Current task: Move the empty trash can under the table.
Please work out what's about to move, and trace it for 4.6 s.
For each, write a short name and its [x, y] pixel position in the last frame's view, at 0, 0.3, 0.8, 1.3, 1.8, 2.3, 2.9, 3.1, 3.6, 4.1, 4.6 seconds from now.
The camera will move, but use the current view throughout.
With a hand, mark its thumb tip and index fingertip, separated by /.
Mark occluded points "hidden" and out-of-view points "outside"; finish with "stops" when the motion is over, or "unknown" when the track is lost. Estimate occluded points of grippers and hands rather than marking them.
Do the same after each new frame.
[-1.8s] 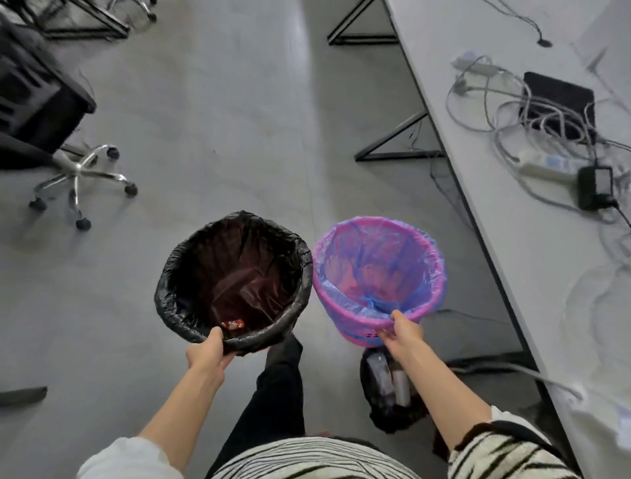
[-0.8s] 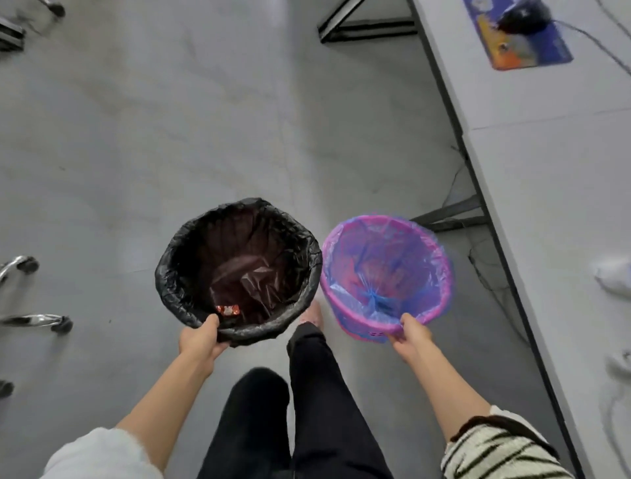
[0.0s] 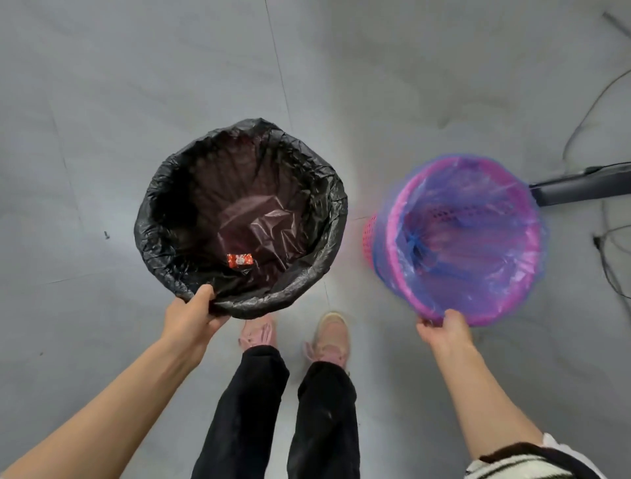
pink trash can with blue liner: [458, 240] [441, 247] [432, 245] stops
pink trash can with black liner: [242, 217] [236, 211] [198, 162] hidden hidden hidden outside outside outside outside outside
left hand: [213, 293]/[215, 283] [203, 286]/[204, 274] [106, 272]/[115, 259] unknown
right hand: [431, 312]/[441, 294] [420, 314]/[411, 307] [412, 275]/[392, 288] unknown

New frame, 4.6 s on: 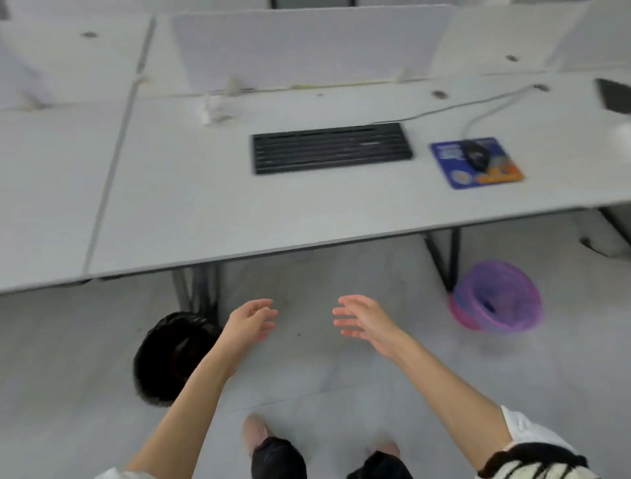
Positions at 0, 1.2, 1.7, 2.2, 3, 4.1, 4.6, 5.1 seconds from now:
left hand: [269, 311]/[274, 302] outside outside outside outside outside outside outside
right hand: [343, 302]/[338, 303] outside outside outside outside outside outside outside

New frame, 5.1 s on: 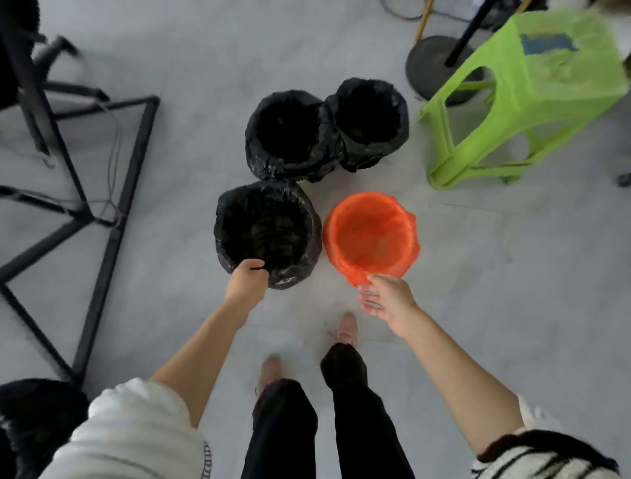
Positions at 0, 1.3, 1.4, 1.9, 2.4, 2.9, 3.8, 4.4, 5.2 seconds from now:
trash can with orange liner: [371, 238] [339, 238] [321, 246] [144, 405] outside outside outside outside outside
large trash can with black liner: [267, 233] [212, 289] [182, 323] outside outside hidden hidden hidden hidden
left hand: [261, 274]/[262, 263] [219, 345]/[206, 344] [200, 385]/[187, 383] outside outside outside outside unknown
right hand: [367, 276]/[363, 275] [355, 279]/[353, 276] [343, 290]/[341, 283] [172, 470]/[170, 436] outside outside outside outside outside

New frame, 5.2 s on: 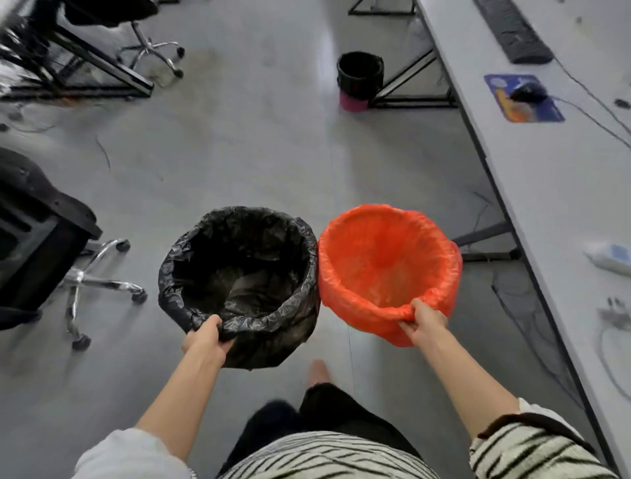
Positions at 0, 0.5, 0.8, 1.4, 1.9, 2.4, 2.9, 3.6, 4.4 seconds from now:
trash can with orange liner: [389, 272] [358, 122] [361, 58] outside outside outside outside outside outside
large trash can with black liner: [241, 284] [248, 121] [263, 54] outside outside outside outside outside outside
left hand: [224, 321]/[213, 320] [242, 136]/[232, 144] [256, 63]/[246, 72] outside outside outside outside outside outside
right hand: [408, 303]/[416, 303] [370, 120]/[378, 128] [369, 48]/[376, 59] outside outside outside outside outside outside

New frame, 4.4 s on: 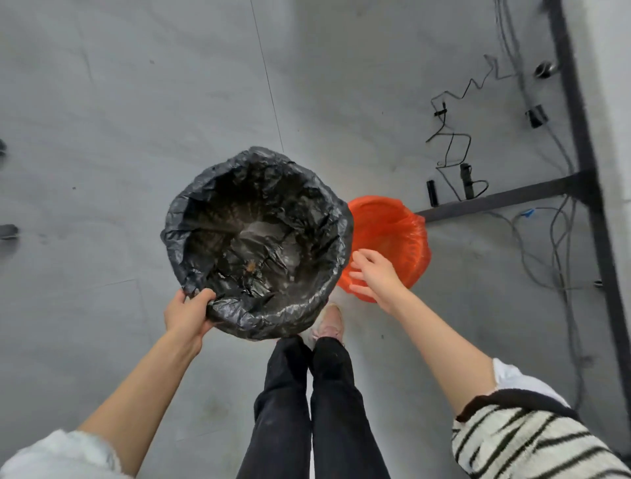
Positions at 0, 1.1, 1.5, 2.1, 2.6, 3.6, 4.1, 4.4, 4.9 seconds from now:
large trash can with black liner: [257, 243] outside outside outside outside outside outside outside hidden
left hand: [213, 294]/[205, 286] outside outside outside outside outside outside outside [279, 363]/[268, 384]
right hand: [353, 254]/[355, 252] outside outside outside outside outside outside outside outside

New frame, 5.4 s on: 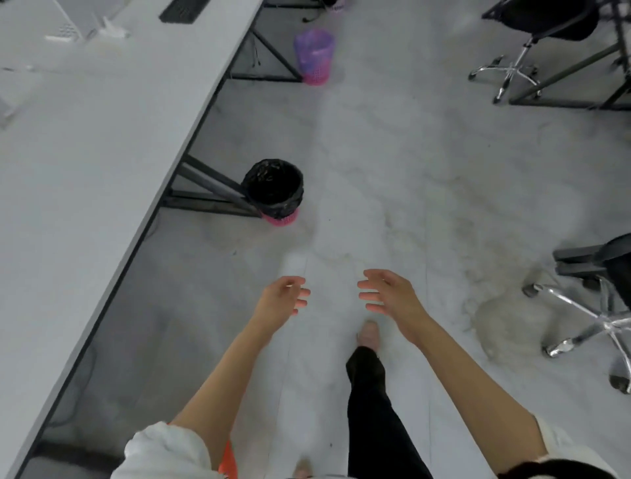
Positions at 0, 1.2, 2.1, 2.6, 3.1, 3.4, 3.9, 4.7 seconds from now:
left hand: [297, 282]/[306, 282] outside outside outside outside outside outside outside
right hand: [366, 274]/[361, 272] outside outside outside outside outside outside outside

